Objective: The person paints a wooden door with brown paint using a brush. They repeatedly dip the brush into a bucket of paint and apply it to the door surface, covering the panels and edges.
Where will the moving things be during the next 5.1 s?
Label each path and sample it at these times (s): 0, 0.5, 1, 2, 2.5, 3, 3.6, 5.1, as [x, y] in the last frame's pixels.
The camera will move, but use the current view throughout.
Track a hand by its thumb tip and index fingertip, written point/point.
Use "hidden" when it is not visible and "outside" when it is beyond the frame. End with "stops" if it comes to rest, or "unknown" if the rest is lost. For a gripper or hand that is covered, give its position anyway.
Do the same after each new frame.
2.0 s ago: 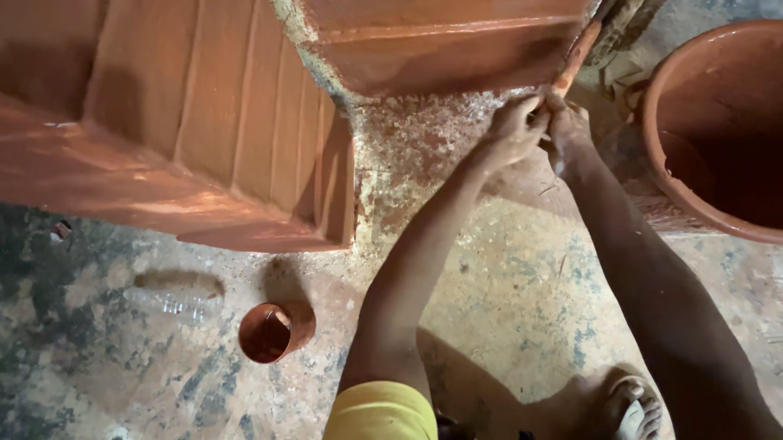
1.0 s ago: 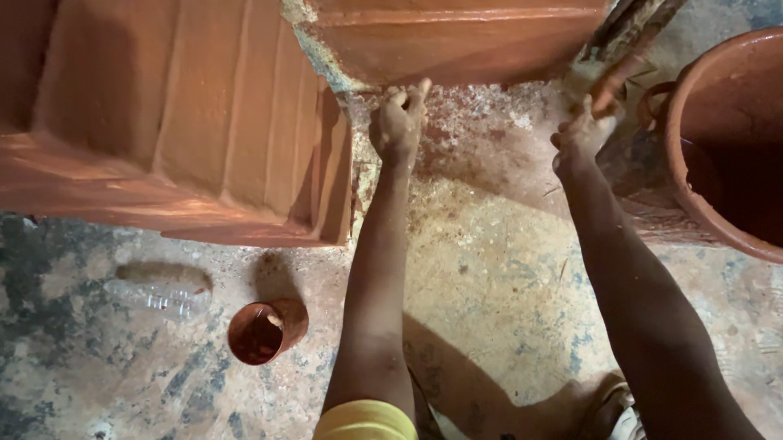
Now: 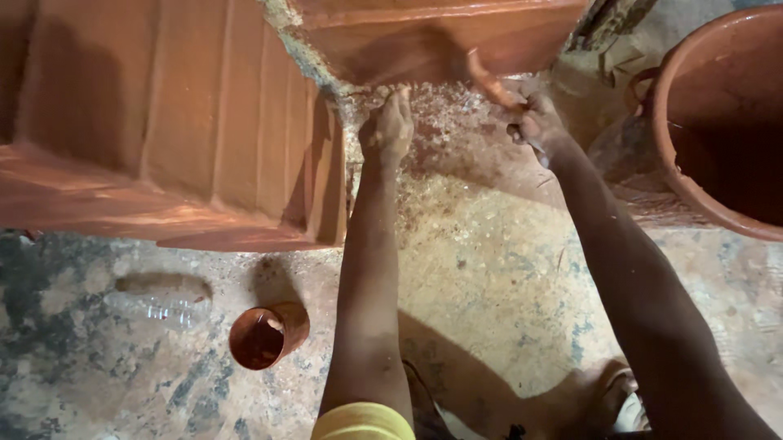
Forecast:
paint-covered wide paintbrush: [489, 86] [540, 52] [583, 52] [592, 26] [536, 10] [507, 23] [498, 14] [469, 55]
left hand: [407, 90]/[402, 91] [416, 109]/[409, 111] [417, 95]/[410, 100] [404, 83]/[389, 67] [406, 80]/[388, 72] [405, 82]/[387, 76] [412, 78]/[394, 72] [433, 82]/[436, 85]
right hand: [500, 116]/[504, 92] [527, 95]/[545, 76] [542, 78]/[565, 72] [578, 56]/[580, 57] [542, 70]/[556, 40] [543, 72]/[545, 46] [533, 54]/[529, 43] [505, 118]/[499, 114]

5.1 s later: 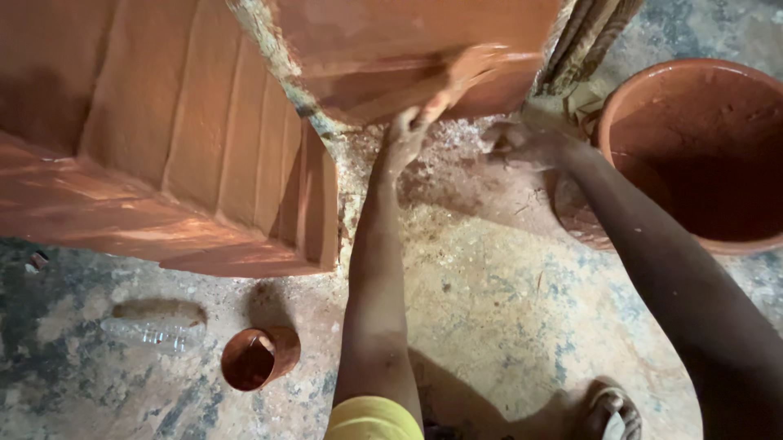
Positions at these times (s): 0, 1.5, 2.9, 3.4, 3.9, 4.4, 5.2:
paint-covered wide paintbrush: [450, 88] [346, 71] [311, 72] [430, 13] [398, 15] [307, 68] [352, 50]
left hand: [419, 110]/[422, 114] [362, 115]/[344, 101] [347, 109]/[320, 82] [429, 61]/[415, 32] [415, 56]/[396, 40] [320, 84]/[323, 81] [370, 84]/[353, 73]
right hand: [482, 138]/[477, 137] [470, 144]/[473, 131] [506, 120]/[507, 105] [512, 119]/[515, 106] [516, 120]/[522, 109] [497, 122]/[492, 108] [497, 133]/[491, 114]

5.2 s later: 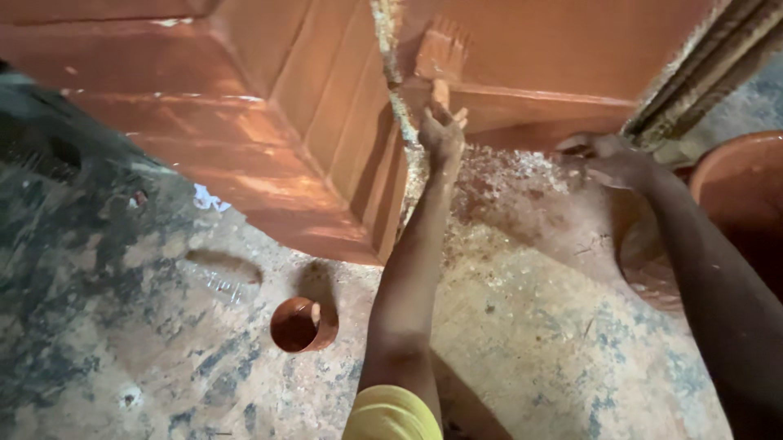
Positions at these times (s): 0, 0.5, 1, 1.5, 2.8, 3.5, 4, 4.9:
paint-covered wide paintbrush: [440, 71] [479, 25] [441, 49] [419, 81] [443, 27] [534, 13] [446, 65] [460, 44]
left hand: [451, 103]/[436, 92] [467, 59]/[465, 47] [438, 77]/[436, 71] [412, 106]/[413, 103] [437, 72]/[437, 51] [501, 48]/[504, 38] [459, 98]/[451, 95] [469, 85]/[452, 67]

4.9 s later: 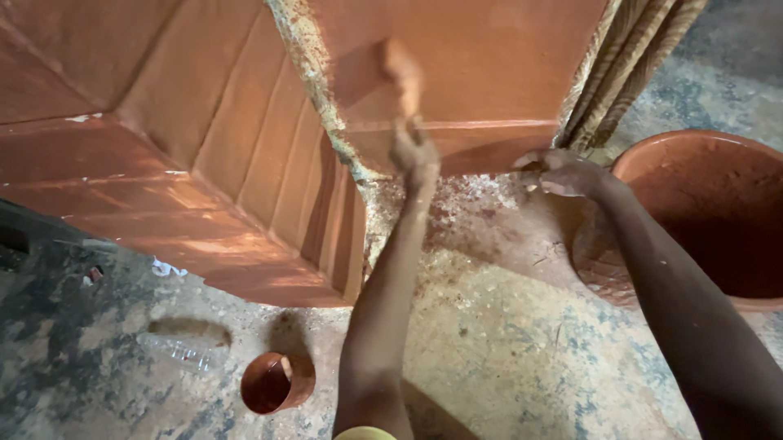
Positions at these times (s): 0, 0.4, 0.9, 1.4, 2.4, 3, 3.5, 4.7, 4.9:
paint-covered wide paintbrush: [406, 81] [407, 62] [467, 53] [526, 61] [580, 86] [610, 94] [533, 44] [697, 224] [663, 213]
left hand: [419, 117]/[402, 102] [404, 111]/[398, 98] [478, 104]/[457, 79] [500, 136]/[471, 94] [465, 132]/[447, 104] [472, 134]/[460, 106] [476, 124]/[466, 117] [541, 156]/[534, 134] [549, 157]/[542, 134]
right hand: [521, 181]/[512, 168] [503, 181]/[505, 170] [514, 134]/[512, 129] [543, 110]/[544, 98] [567, 107]/[569, 112] [608, 103]/[594, 111] [559, 99]/[557, 67] [725, 185]/[733, 211] [678, 199]/[684, 212]

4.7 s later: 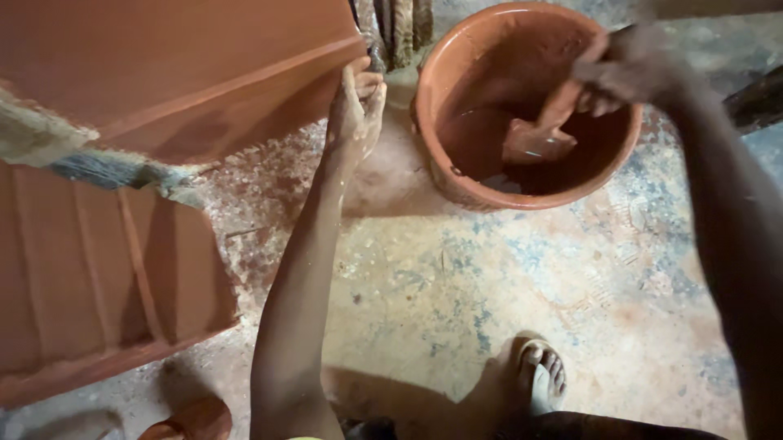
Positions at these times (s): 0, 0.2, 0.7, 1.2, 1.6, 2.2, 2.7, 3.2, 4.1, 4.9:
paint-covered wide paintbrush: [553, 116] [523, 109] [517, 79] outside outside outside outside outside outside outside
left hand: [381, 86]/[365, 61] [390, 85]/[373, 59] [383, 88]/[364, 60] [344, 74]/[316, 47] [314, 62]/[285, 37] [289, 66]/[262, 44] [292, 66]/[266, 44] [329, 69]/[303, 48] [327, 78]/[315, 72] [337, 83]/[312, 68]
right hand: [568, 66]/[581, 90] [531, 92]/[541, 100] [574, 3]/[569, 21] outside outside [356, 11]/outside outside outside [424, 26]/outside outside

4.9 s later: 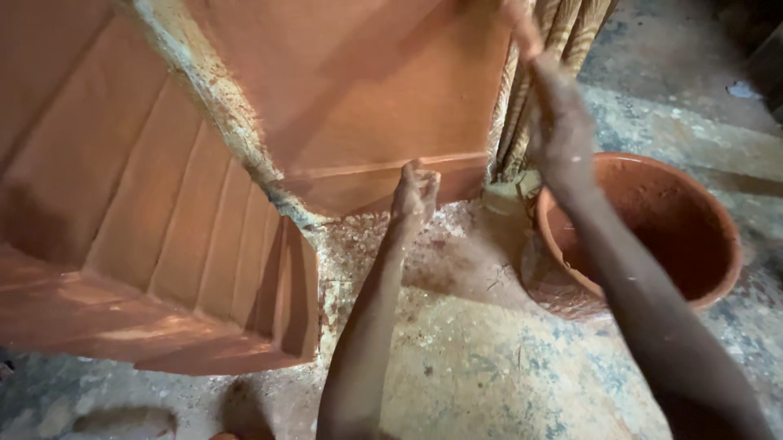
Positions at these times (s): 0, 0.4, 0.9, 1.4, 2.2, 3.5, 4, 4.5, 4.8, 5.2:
paint-covered wide paintbrush: [520, 24] [427, 107] [467, 48] [393, 48] [327, 78] [451, 71] [302, 83] [400, 74] [268, 87] [393, 57]
left hand: [435, 176]/[418, 162] [451, 148]/[450, 140] [475, 131]/[459, 98] [425, 120]/[400, 88] [400, 120]/[365, 99] [452, 139]/[429, 109] [322, 143]/[291, 123] [402, 143]/[391, 111] [312, 147]/[284, 124] [382, 129]/[375, 101]
right hand: [534, 87]/[533, 59] [466, 155]/[462, 127] [473, 148]/[477, 98] [447, 123]/[422, 82] [399, 112]/[375, 91] [448, 134]/[452, 99] [433, 136]/[429, 126] [430, 140]/[425, 140] [435, 137]/[427, 142] [427, 139]/[419, 145]

